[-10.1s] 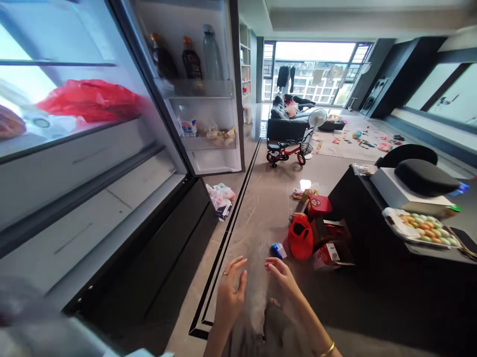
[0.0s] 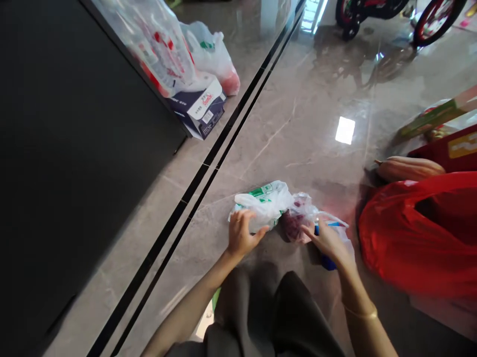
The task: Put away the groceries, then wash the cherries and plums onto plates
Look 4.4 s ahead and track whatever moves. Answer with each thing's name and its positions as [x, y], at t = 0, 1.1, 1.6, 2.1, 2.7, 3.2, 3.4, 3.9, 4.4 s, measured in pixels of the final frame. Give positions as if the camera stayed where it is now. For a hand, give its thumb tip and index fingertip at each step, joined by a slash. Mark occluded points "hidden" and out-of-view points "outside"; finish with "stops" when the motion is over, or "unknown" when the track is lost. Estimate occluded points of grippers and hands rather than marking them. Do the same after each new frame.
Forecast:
white plastic bag with green logo holding leafy greens: [262, 204] [261, 207] [263, 206] [264, 203] [255, 204] [257, 214] [258, 214] [261, 214] [257, 208]
thin clear plastic produce bag: hidden hidden [254, 203] [254, 203] [239, 208] [246, 229] [253, 232] [209, 202] [193, 182]
left hand: [263, 221]/[253, 213] [249, 209]/[245, 207] [249, 204]/[253, 187] [253, 220]/[253, 195] [240, 227]/[234, 204] [252, 221]/[264, 212] [252, 225]/[262, 222] [230, 206]/[240, 209] [184, 171]/[214, 176]

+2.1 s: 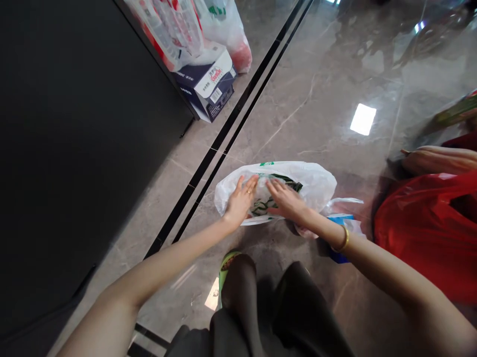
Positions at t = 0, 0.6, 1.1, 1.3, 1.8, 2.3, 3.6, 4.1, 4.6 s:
white plastic bag with green logo holding leafy greens: [274, 191] [266, 192] [268, 203] [268, 203] [270, 204] [267, 197] [257, 191] [256, 190] [257, 194]
thin clear plastic produce bag: [262, 188] [249, 194] [258, 218] [265, 220] [216, 183] [198, 160] [232, 173] [239, 178] [245, 181]
left hand: [260, 209]/[262, 184] [246, 216]/[241, 192] [260, 211]/[273, 202] [260, 214]/[270, 212] [239, 192]/[249, 197] [189, 149]/[222, 157] [238, 192]/[248, 175] unknown
right hand: [269, 210]/[266, 183] [287, 198]/[269, 190] [288, 238]/[273, 236] [281, 220]/[267, 212] [281, 212]/[275, 190] [269, 201]/[261, 189] unknown

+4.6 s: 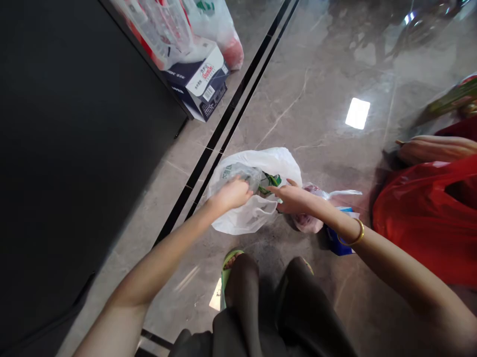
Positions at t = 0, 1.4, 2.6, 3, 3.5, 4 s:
small clear bag of red meat: [309, 217] [306, 210] [326, 213] [309, 199] [332, 198] hidden
white plastic bag with green logo holding leafy greens: [255, 189] [238, 194] stops
left hand: [251, 191]/[250, 188] [229, 236]/[230, 217] unknown
right hand: [279, 202]/[269, 191] [318, 208]/[311, 203] [330, 228]/[346, 201] [332, 216]/[328, 197] [355, 196]/[317, 180] unknown

